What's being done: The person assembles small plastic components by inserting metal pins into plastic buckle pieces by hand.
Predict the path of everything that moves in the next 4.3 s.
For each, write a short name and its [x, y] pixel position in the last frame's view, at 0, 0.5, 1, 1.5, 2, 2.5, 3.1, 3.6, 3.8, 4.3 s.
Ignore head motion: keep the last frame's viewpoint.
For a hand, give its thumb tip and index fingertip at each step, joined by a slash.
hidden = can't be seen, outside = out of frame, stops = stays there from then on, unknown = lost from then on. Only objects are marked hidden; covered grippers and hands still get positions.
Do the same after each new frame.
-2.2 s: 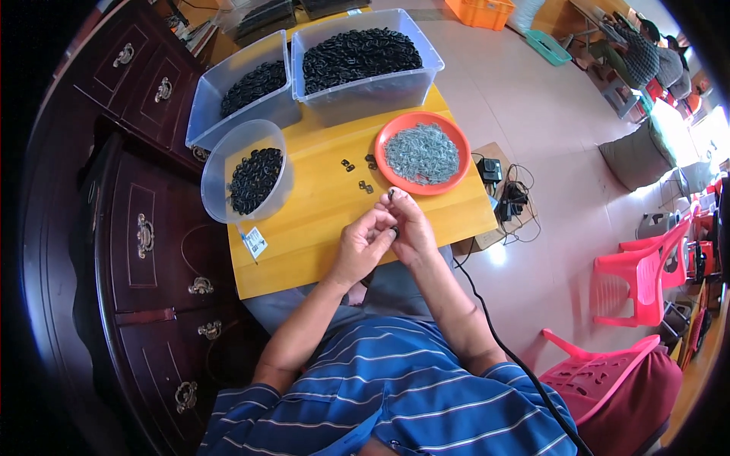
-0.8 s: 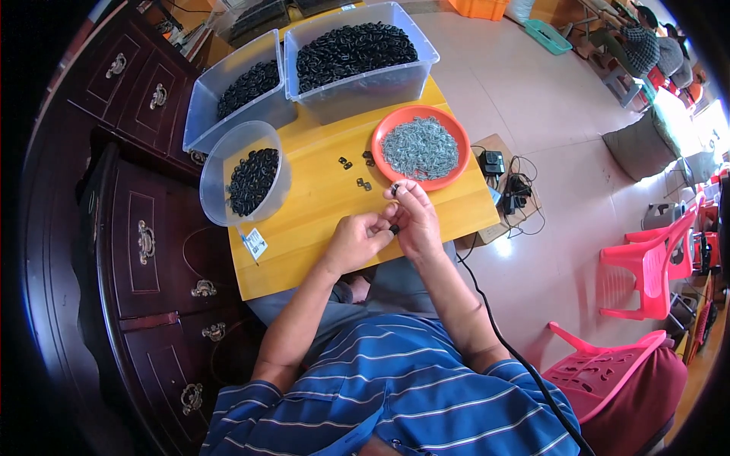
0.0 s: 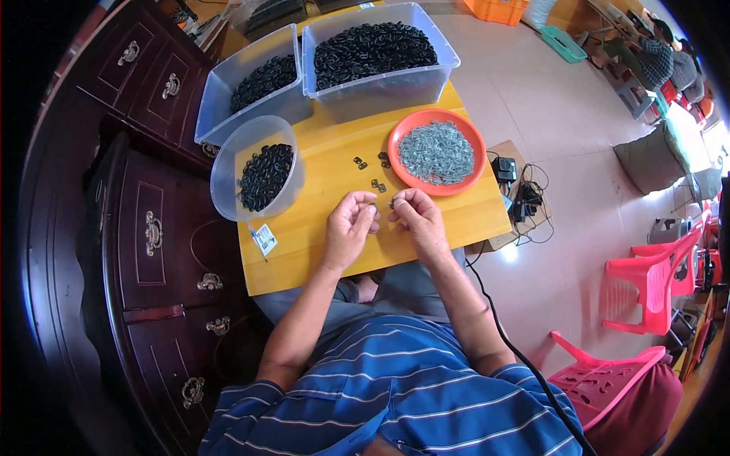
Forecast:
black oval buckle piece: [373, 206] [375, 207] [382, 211] [383, 210] [382, 208] [382, 211] [388, 209] stops
left hand: [372, 208]/[373, 200] [376, 215]/[378, 198] [379, 219]/[386, 202] [380, 219]/[387, 201] [380, 216]/[387, 201] [379, 217]/[387, 203] [390, 215]/[392, 192] [392, 214]/[394, 198] stops

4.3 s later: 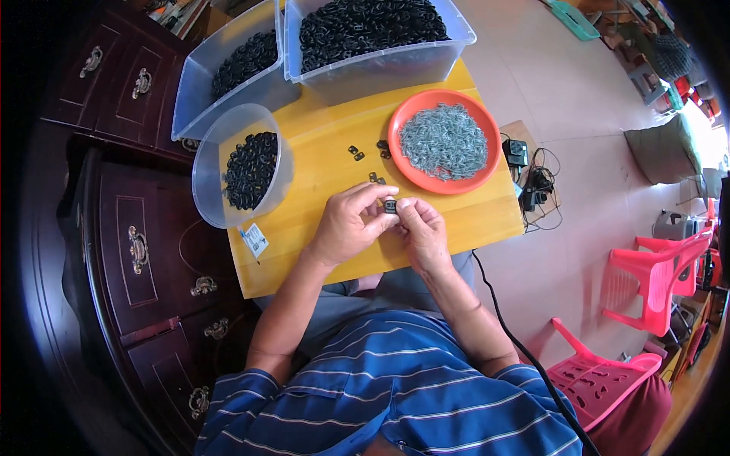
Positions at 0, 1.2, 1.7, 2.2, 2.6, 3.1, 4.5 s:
handful of black oval pieces: hidden hidden hidden hidden [273, 148] [275, 139] [352, 166]
black buckle frame: [373, 177] [373, 177] [373, 177] [373, 177] [373, 177] [373, 177] [391, 174]
left hand: [389, 216]/[393, 198] [207, 97]/[201, 65] [264, 168]/[236, 148] [277, 155]/[248, 129] [282, 154]/[271, 132] [281, 143]/[274, 132] [366, 168]/[353, 163]
right hand: [403, 201]/[394, 210] [385, 219]/[379, 224] [388, 218]/[383, 222] [386, 221]/[381, 225] [380, 228]/[375, 229] [324, 218]/[331, 172] [379, 230]/[388, 191]

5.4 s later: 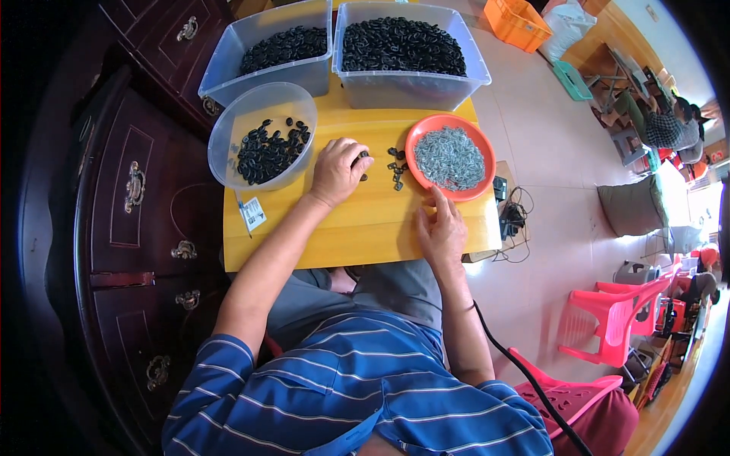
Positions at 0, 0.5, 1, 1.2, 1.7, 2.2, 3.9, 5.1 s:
black buckle frame: [398, 186] [398, 186] [398, 186] [398, 186] [397, 194] [397, 202] [386, 195] [392, 203]
small metal pin: hidden hidden hidden hidden hidden hidden [435, 173] [393, 202]
left hand: [372, 161]/[365, 153] [378, 171]/[372, 164] [384, 196]/[383, 193] [374, 193]/[373, 187] [397, 202]/[401, 186] [394, 212]/[396, 200] [380, 198]/[381, 196] [385, 205]/[386, 204]
right hand: [423, 214]/[436, 189] [438, 215]/[447, 196] [433, 216]/[439, 204] [441, 212]/[444, 204] [462, 190]/[465, 188] [451, 188]/[459, 188] [437, 173]/[438, 178] [398, 203]/[401, 199]

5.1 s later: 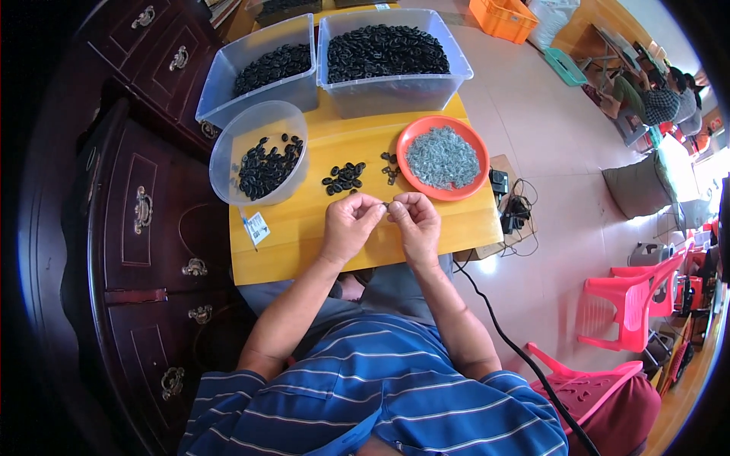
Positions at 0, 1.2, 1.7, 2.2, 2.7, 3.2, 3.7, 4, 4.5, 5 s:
black oval buckle piece: [354, 192] [354, 192] [354, 192] [354, 192] [359, 196] [363, 205] [367, 208] [372, 210] [360, 197] [369, 206]
left hand: [381, 208]/[382, 208] [372, 212]/[371, 210] [376, 210]/[377, 208] [373, 214]/[370, 206] [355, 200]/[358, 191] [360, 208]/[361, 201] [370, 218]/[371, 202] [374, 218]/[376, 201] [358, 199]/[362, 198] [371, 211]/[373, 198]
right hand: [393, 205]/[396, 201] [382, 212]/[381, 213] [386, 214]/[389, 215] [398, 207]/[395, 210] stops

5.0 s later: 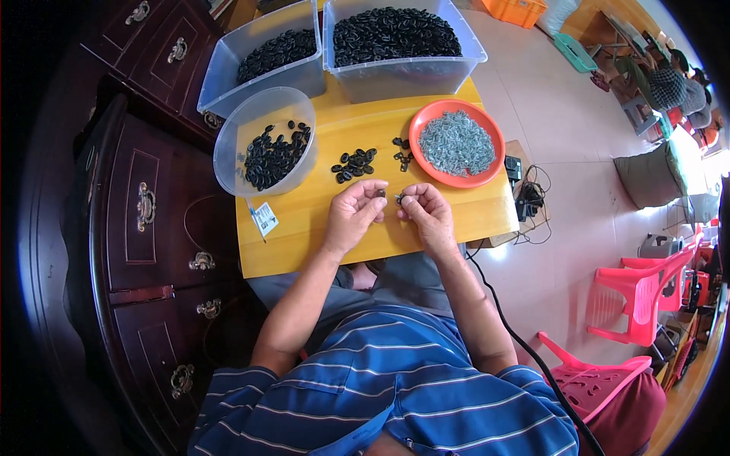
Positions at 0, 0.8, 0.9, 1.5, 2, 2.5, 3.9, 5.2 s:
black oval buckle piece: [381, 194] [388, 196] [390, 199] [393, 200] [394, 201] [392, 203] [396, 205] [400, 200]
left hand: [383, 199]/[384, 185] [389, 207]/[391, 188] [390, 208]/[394, 190] [392, 210]/[399, 192] [393, 211]/[398, 193] [390, 212]/[397, 196] [398, 209]/[402, 196] [399, 208]/[405, 193]

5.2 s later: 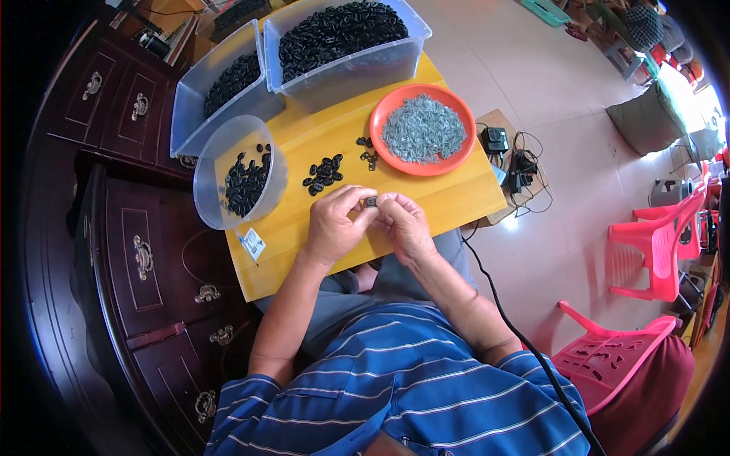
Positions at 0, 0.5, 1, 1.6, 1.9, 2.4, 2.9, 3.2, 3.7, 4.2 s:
left hand: [371, 209]/[373, 194] [374, 209]/[375, 195] [369, 216]/[369, 204] [257, 136]/[252, 113] [339, 190]/[338, 178] [371, 189]/[370, 174] [376, 239]/[370, 220] [378, 264]/[373, 248] [371, 239]/[366, 234] [407, 203]/[406, 191]
right hand: [383, 198]/[380, 202] [386, 199]/[381, 199] [378, 204]/[374, 208] [373, 208]/[369, 214] [372, 208]/[369, 215] [390, 204]/[386, 210] [394, 205]/[390, 211] [392, 211]/[389, 215] [382, 220]/[376, 226] [418, 204]/[412, 201]

